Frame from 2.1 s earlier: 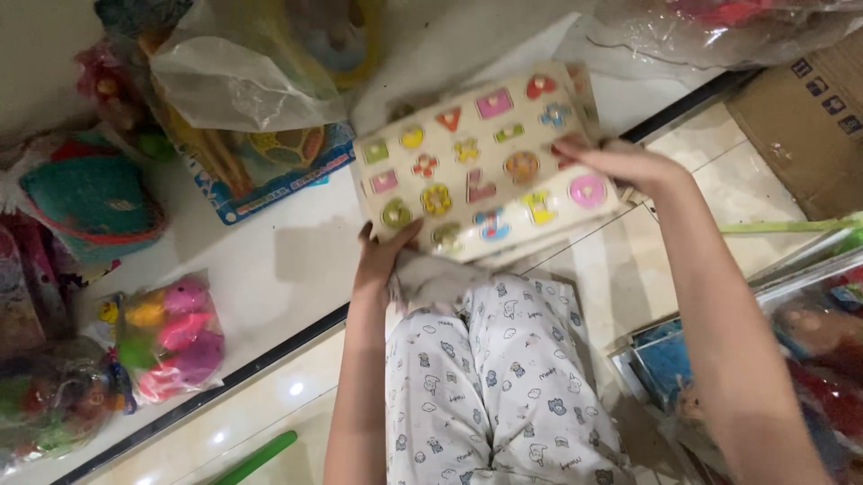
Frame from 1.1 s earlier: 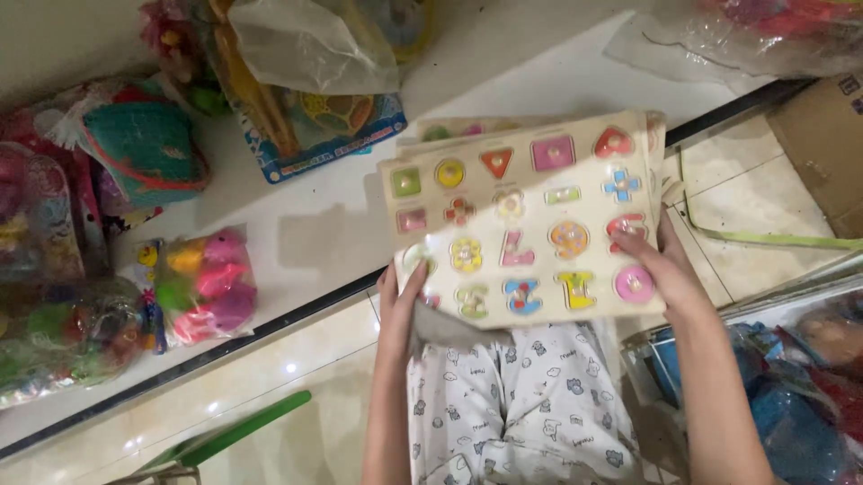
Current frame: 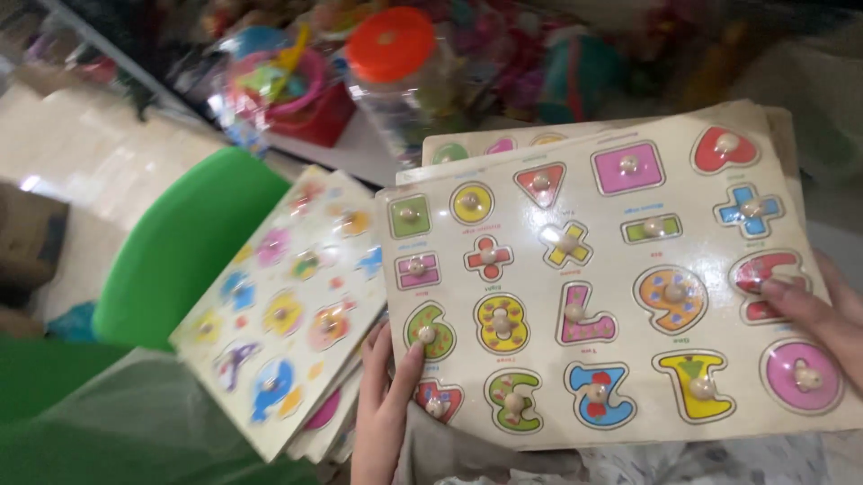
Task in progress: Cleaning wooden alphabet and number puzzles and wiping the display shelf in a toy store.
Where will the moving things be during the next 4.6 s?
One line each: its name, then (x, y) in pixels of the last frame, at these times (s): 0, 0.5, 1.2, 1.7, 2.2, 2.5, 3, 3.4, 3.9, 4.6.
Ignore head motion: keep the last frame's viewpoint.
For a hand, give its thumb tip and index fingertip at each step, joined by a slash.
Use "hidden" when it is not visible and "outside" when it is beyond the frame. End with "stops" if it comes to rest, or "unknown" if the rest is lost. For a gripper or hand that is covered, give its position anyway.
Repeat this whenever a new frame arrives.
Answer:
stack of wooden number-and-shape puzzles: (607, 276) (382, 265) (245, 262) (243, 234) (243, 234) hidden hidden hidden hidden hidden
gray cleaning cloth: (472, 458) (328, 462) (268, 435) (353, 388) (430, 346) (640, 325) (757, 296) (769, 286) (786, 275) (788, 251)
left hand: (412, 352)/(405, 322) (238, 402)/(250, 373) (154, 391)/(125, 375) unknown
right hand: (765, 288)/(765, 261) (437, 200)/(465, 178) (290, 243)/(295, 196) (241, 400)/(244, 383) (460, 324)/(457, 295) (671, 281)/(676, 259) (787, 270)/(793, 259) (816, 261)/(819, 250) (846, 253)/(845, 241) (860, 233)/outside

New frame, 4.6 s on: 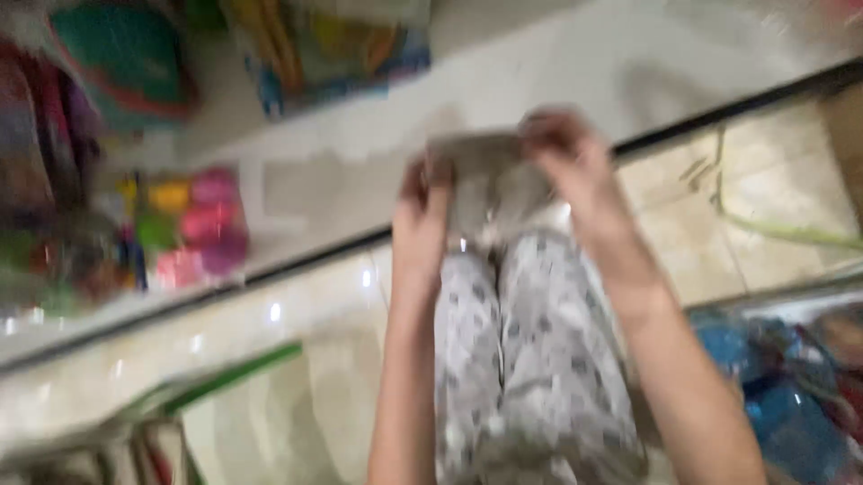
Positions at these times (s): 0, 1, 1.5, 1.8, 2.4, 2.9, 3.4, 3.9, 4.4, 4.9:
gray cleaning cloth: (488, 186) (495, 180) (535, 145) (582, 84) outside outside outside outside outside outside
left hand: (444, 165)/(447, 151) (445, 167)/(452, 156) (488, 108)/(522, 114) (550, 77)/(562, 77) outside outside outside outside outside outside
right hand: (528, 140)/(527, 115) (527, 143)/(528, 121) (568, 100)/(560, 90) (656, 30)/(638, 25) outside outside outside outside outside outside

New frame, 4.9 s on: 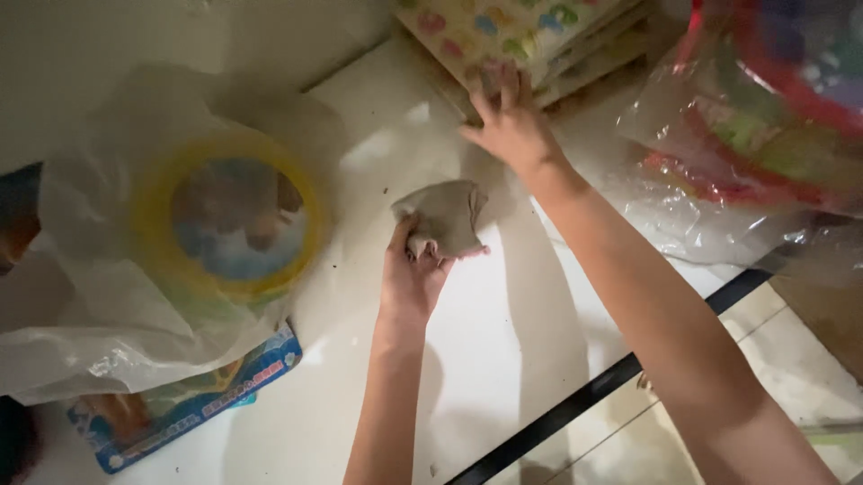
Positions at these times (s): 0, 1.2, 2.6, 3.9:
gray cleaning cloth: (441, 220) (512, 278) (513, 283) (513, 287)
stack of wooden 1–20 number puzzles: (519, 34) (485, 346) (498, 370) (498, 385)
wooden alphabet puzzle: hidden (596, 56) (590, 22) (573, 33)
left hand: (411, 219)/(431, 214) (502, 259)/(472, 225) (493, 253)/(460, 225) (495, 257)/(467, 235)
right hand: (472, 133)/(470, 104) (540, 474)/(516, 454) (614, 124)/(613, 114) (549, 117)/(564, 115)

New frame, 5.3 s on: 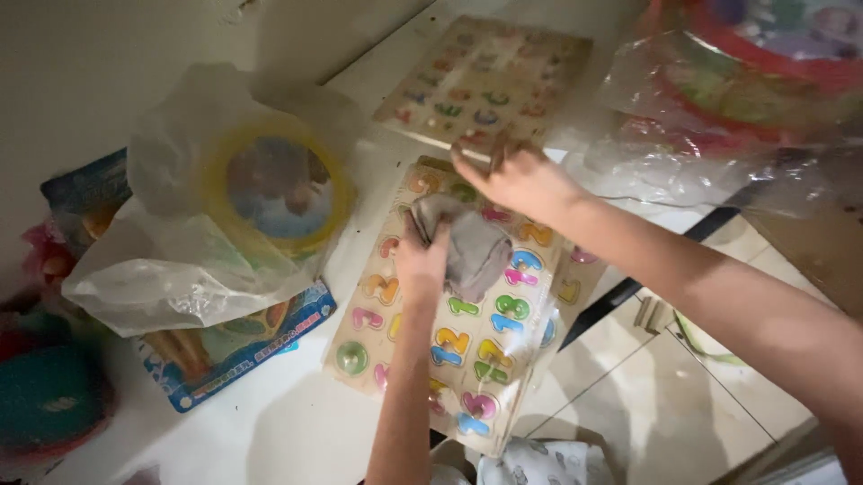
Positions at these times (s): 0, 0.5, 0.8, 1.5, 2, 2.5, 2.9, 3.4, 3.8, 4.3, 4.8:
gray cleaning cloth: (465, 245) (367, 302) (324, 310) (222, 351) (287, 346) (369, 328) (358, 319) (348, 326) (352, 341) (354, 381) (362, 382)
stack of wooden 1–20 number puzzles: (452, 303) (395, 390) (395, 390) (395, 390) (395, 390) (395, 390) (395, 390) (340, 377) (330, 390) (332, 411) (331, 419)
wooden alphabet puzzle: (485, 88) (417, 243) (388, 268) (349, 380) (354, 355) (354, 355) (354, 355) (344, 360) (342, 375) (344, 408) (346, 415)
left hand: (443, 223)/(422, 213) (336, 276)/(349, 261) (289, 281)/(305, 272) (184, 345)/(176, 370) (248, 328)/(263, 309) (335, 331)/(277, 301) (323, 328)/(286, 308) (313, 339)/(278, 317) (311, 358)/(278, 343) (314, 390)/(281, 378) (321, 397)/(286, 377)
right hand: (502, 171)/(460, 149) (443, 336)/(401, 321) (401, 352)/(361, 337) outside (337, 426)/(342, 399) (443, 347)/(452, 321) (469, 363)/(464, 350) (425, 336)/(423, 347) (417, 351)/(409, 369) (421, 399)/(450, 395) (426, 396)/(436, 390)

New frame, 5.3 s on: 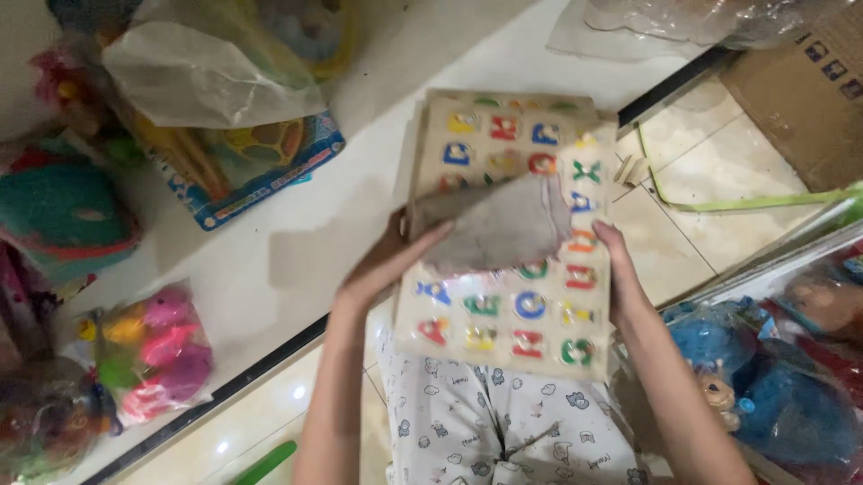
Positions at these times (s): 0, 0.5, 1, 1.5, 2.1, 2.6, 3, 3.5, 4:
gray cleaning cloth: (492, 226) (496, 312) (427, 403) outside outside outside outside outside outside
stack of wooden 1–20 number puzzles: (510, 222) (517, 310) (446, 414) outside outside outside outside outside outside
wooden alphabet puzzle: (506, 240) (520, 328) (457, 430) outside outside outside outside outside outside
left hand: (449, 235)/(410, 209) (450, 328)/(412, 288) (362, 442)/(319, 389) outside outside outside outside outside unknown
right hand: (601, 226)/(572, 239) (617, 292)/(600, 270) (570, 346)/(549, 302) (484, 483)/(462, 394) outside unknown

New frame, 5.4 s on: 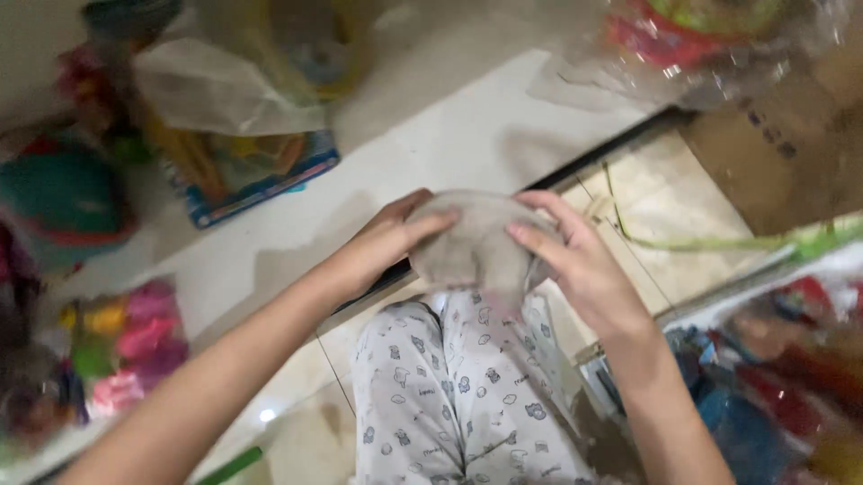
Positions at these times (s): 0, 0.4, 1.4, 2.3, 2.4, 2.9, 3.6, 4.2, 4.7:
gray cleaning cloth: (479, 245) (522, 187) (643, 49) outside outside (656, 10) outside outside outside
red toy drum in clear plastic bag: (694, 27) (694, 27) outside outside outside outside stops
left hand: (449, 216)/(448, 207) (491, 148)/(510, 162) (619, 18)/(636, 42) outside outside outside/(635, 10) outside outside outside
right hand: (513, 234)/(505, 211) (567, 162)/(557, 149) outside outside outside outside outside outside outside

